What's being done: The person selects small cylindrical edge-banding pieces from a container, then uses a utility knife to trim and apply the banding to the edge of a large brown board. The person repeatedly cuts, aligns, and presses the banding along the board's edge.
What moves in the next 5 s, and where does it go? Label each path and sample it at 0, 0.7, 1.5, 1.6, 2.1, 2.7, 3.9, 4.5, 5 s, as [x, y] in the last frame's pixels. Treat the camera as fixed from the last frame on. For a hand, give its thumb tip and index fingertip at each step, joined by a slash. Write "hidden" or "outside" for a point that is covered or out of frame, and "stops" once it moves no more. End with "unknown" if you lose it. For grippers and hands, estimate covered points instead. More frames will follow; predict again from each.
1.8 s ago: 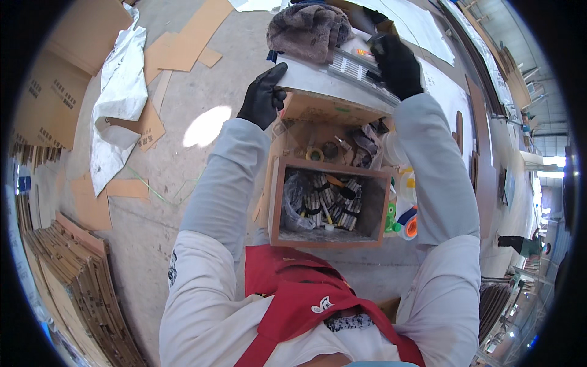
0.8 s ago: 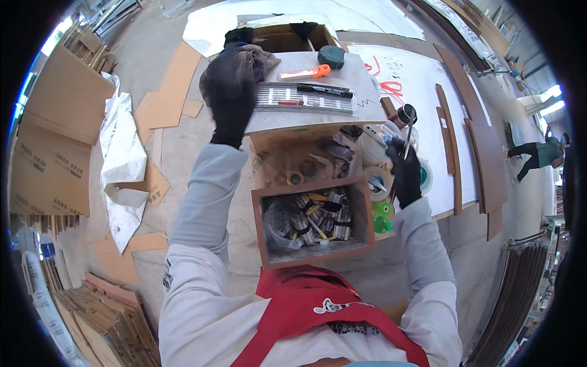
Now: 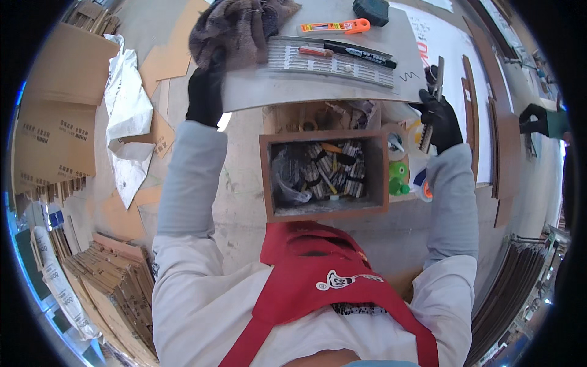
white rectangular board: [326, 55] [294, 153] [267, 172] [264, 173] [259, 176] [268, 174] [266, 169] stops
long metal scraper blade: [434, 103] [377, 188] [422, 134] [438, 140] stops
small pink wax stick: [316, 51] [270, 180] [235, 202] [233, 203] [227, 207] [237, 206] [243, 202] [240, 197] [237, 197]
black marker pen: [360, 54] [308, 174] [270, 195] [267, 195] [261, 199] [272, 198] [278, 193] stops
black marker pen: hidden hidden hidden hidden hidden hidden [333, 176] [277, 196] [274, 196]
gray-brown rag: [238, 29] [218, 142] [192, 169] [190, 171] [184, 172] [192, 173] [197, 169] stops
dark blue cloth: [218, 81] [213, 109] [190, 142] [187, 143] [183, 143] [190, 143] [192, 138] stops
clear plastic tray: [330, 61] [289, 171] [255, 190] [253, 191] [249, 196] [258, 196] [262, 191] stops
orange blade case: [336, 27] [290, 140] [248, 165] [246, 166] [239, 169] [250, 168] [257, 162] stops
dark teal tape measure: [371, 9] [321, 112] [273, 135] [269, 137] [264, 139] [277, 137] [285, 133] [284, 132] [280, 132]
left hand: [222, 57]/[222, 57] [207, 168]/[207, 163] [189, 192]/[190, 187] [187, 194]/[188, 189] [184, 198]/[183, 192] [190, 197]/[189, 190] [190, 189]/[190, 185] stops
right hand: [424, 95]/[419, 86] [366, 186]/[365, 172] [420, 143]/[424, 143] [432, 139]/[438, 140] [373, 170]/[371, 164] [332, 185]/[332, 184] [339, 180]/[341, 169] [357, 184]/[356, 177] [344, 190]/[343, 189]

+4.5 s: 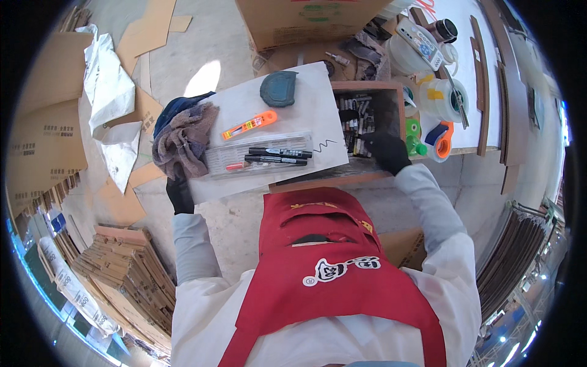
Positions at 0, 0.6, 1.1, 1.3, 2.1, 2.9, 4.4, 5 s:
white rectangular board: [264, 131] [265, 131] [266, 132] [266, 132] [265, 133] [265, 135] [296, 151] [296, 151]
long metal scraper blade: [457, 99] [457, 99] [457, 99] [457, 99] [457, 99] [457, 99] [448, 82] [481, 174]
small pink wax stick: [236, 166] [234, 165] [234, 166] [236, 166] [241, 163] [237, 175] [244, 204] [244, 204]
black marker pen: [280, 152] [278, 152] [278, 153] [280, 153] [287, 152] [266, 158] [287, 182] [287, 182]
black marker pen: [276, 161] [274, 160] [274, 161] [276, 161] [282, 159] [278, 166] [296, 193] [296, 193]
black marker pen: hidden hidden hidden hidden [339, 143] [277, 149] [299, 176] [299, 176]
dark blue cloth: [178, 107] [175, 106] [177, 106] [178, 106] [181, 101] [174, 104] [176, 93] [176, 93]
clear plastic tray: [260, 155] [258, 154] [259, 155] [260, 154] [260, 156] [261, 160] [284, 186] [284, 186]
orange blade case: [250, 125] [247, 126] [247, 127] [250, 126] [258, 122] [256, 126] [284, 140] [284, 140]
dark teal tape measure: [279, 89] [275, 89] [276, 90] [280, 91] [290, 87] [291, 90] [331, 96] [331, 96]
left hand: [176, 169]/[180, 163] [176, 169]/[181, 163] [176, 168]/[181, 163] [176, 165]/[182, 164] [181, 160]/[180, 152] [180, 159]/[181, 153] [162, 191]/[166, 183] [207, 200]/[210, 194]
right hand: [368, 144]/[366, 137] [350, 150]/[349, 148] [340, 146]/[341, 146] [344, 144]/[346, 144] [354, 149]/[357, 135] [350, 137]/[356, 122] [455, 96]/[460, 95] [478, 187]/[481, 175]

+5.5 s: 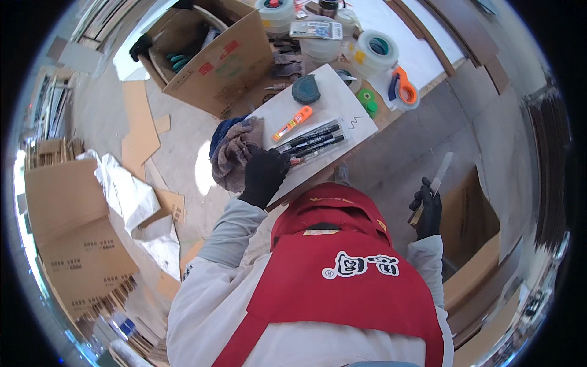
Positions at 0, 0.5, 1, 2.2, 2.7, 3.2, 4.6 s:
long metal scraper blade: [433, 186] [418, 240] [431, 288] [407, 332] [419, 295] hidden hidden
small pink wax stick: [295, 161] [291, 159] [397, 266] [404, 231] [282, 160] hidden hidden
left hand: [286, 162]/[285, 157] [287, 169]/[283, 165] [384, 272]/[386, 263] [399, 236]/[395, 227] [278, 164]/[272, 157] [335, 142]/[330, 144] [445, 299]/[445, 299]
right hand: [425, 188]/[424, 180] [408, 237]/[411, 228] [414, 278]/[416, 260] [392, 325]/[392, 314] [411, 289]/[406, 281] [393, 279]/[392, 268] [406, 308]/[400, 305]

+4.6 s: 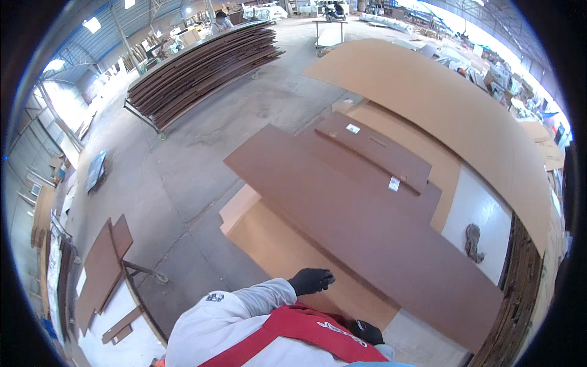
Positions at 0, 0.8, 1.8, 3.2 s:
left hand: [327, 285]/[329, 278] [247, 267]/[250, 266] [107, 207]/[107, 207] [114, 125]/[115, 125]
right hand: [353, 325]/[354, 324] [327, 239]/[334, 225] [144, 162]/[145, 162] [141, 99]/[145, 97]

